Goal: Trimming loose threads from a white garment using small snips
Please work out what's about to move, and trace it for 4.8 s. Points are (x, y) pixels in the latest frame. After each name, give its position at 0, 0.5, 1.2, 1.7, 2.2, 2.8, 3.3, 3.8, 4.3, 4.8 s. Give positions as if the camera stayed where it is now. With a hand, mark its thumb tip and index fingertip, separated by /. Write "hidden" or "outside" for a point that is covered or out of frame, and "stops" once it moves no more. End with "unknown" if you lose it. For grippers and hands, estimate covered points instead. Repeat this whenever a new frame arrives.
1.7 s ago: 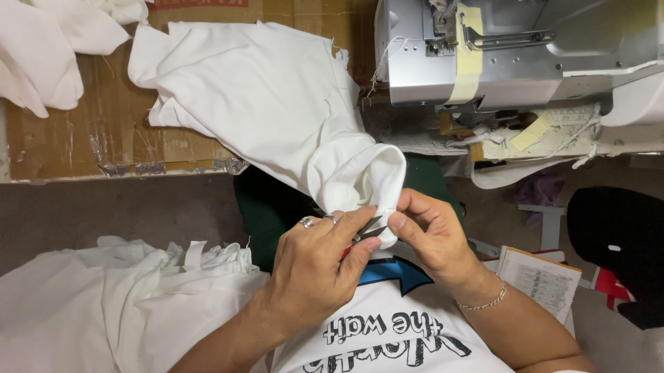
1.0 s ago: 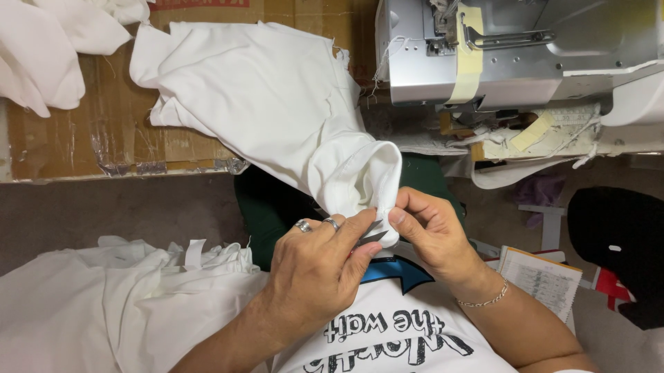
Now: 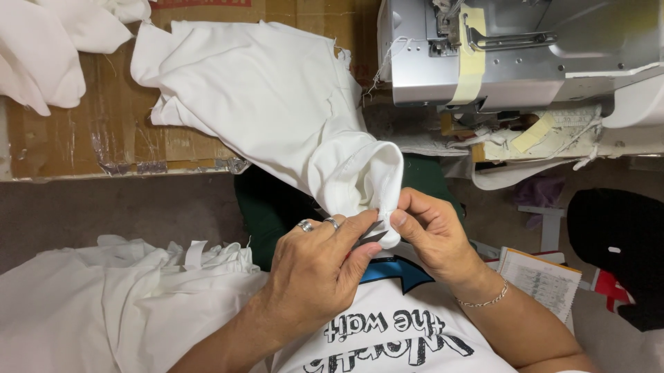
left hand: (376, 244)/(375, 210) (370, 246)/(378, 225) (375, 244)/(374, 210) (376, 243)/(374, 212) (364, 243)/(375, 223) (376, 242)/(371, 212) (374, 243)/(372, 216) (377, 250)/(372, 218) (371, 246)/(372, 216) (364, 241)/(373, 222)

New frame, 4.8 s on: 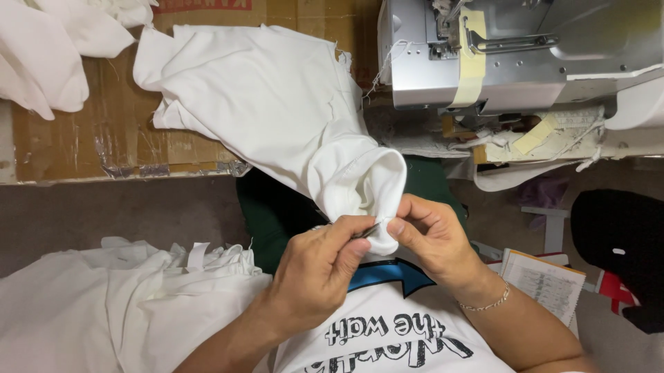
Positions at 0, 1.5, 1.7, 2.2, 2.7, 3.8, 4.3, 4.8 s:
small thread snips: (360, 234) (366, 243) (366, 243) (365, 243) (364, 243) (364, 241) (363, 234) (373, 240)
left hand: (364, 244)/(373, 225) (380, 249)/(378, 213) (381, 249)/(377, 213) (380, 249)/(375, 217) (380, 249)/(373, 213) (379, 247)/(373, 214) (365, 241)/(377, 221) (389, 246)/(384, 213)
right hand: (390, 224)/(389, 232) (395, 226)/(393, 230) (394, 227)/(393, 230) (392, 228)/(392, 231) (391, 226)/(391, 230) (390, 226)/(392, 230) (390, 226)/(394, 233) (405, 218)/(393, 227)

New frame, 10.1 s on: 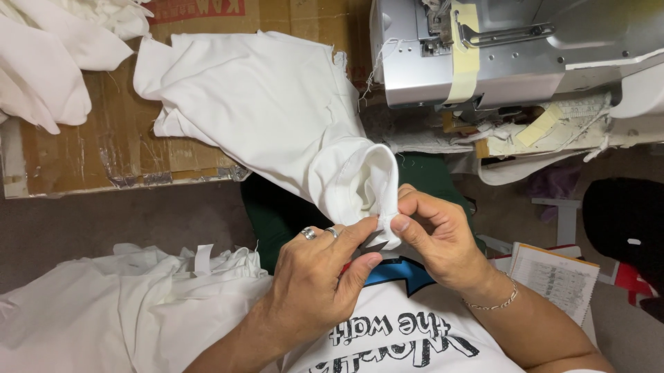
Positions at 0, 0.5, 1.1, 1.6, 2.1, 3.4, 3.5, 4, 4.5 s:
left hand: (376, 255)/(375, 219) (377, 253)/(375, 218) (377, 249)/(375, 215) (365, 252)/(379, 226) (379, 257)/(375, 220) (378, 255)/(376, 222) (372, 257)/(376, 226) (384, 248)/(364, 200) (381, 251)/(374, 192)

